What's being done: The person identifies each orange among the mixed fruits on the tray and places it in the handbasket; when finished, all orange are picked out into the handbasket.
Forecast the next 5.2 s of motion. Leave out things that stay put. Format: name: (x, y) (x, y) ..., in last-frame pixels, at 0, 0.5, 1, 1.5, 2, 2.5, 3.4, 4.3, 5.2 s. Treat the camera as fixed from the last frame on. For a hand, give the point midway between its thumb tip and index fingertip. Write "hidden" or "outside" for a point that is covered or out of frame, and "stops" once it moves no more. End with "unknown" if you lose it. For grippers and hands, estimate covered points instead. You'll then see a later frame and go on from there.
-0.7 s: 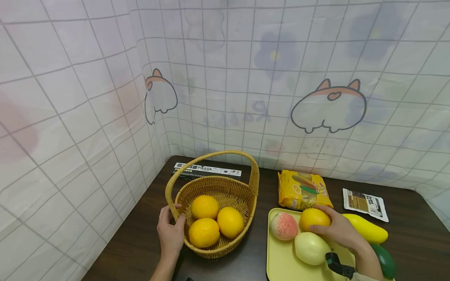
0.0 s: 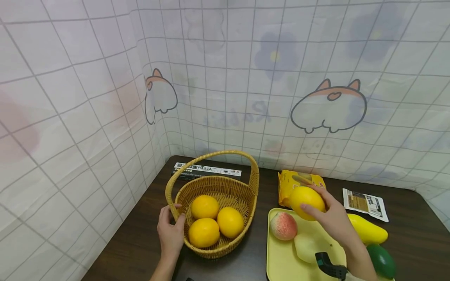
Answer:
orange: (307, 203) (272, 204) (256, 211) (247, 213) (242, 216) (231, 224) (227, 227) (229, 224) (231, 221)
orange: (230, 222) (230, 222) (230, 222) (230, 222) (230, 222) (229, 218) (227, 210) (233, 206) (233, 201)
right hand: (302, 192) (268, 195) (252, 201) (242, 204) (236, 209) (226, 218) (226, 218) (232, 215) (236, 215)

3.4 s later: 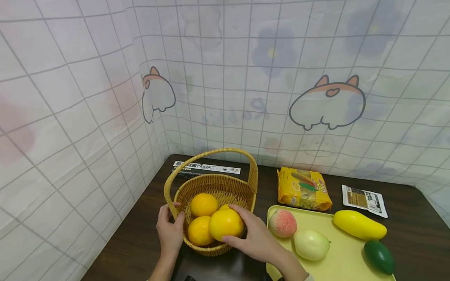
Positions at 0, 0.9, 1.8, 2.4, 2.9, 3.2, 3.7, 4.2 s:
orange: (226, 208) (232, 204) (232, 199) (228, 195) stops
right hand: (225, 216) (231, 213) (235, 213) (233, 213) (237, 210) (238, 210) (240, 206) (246, 203)

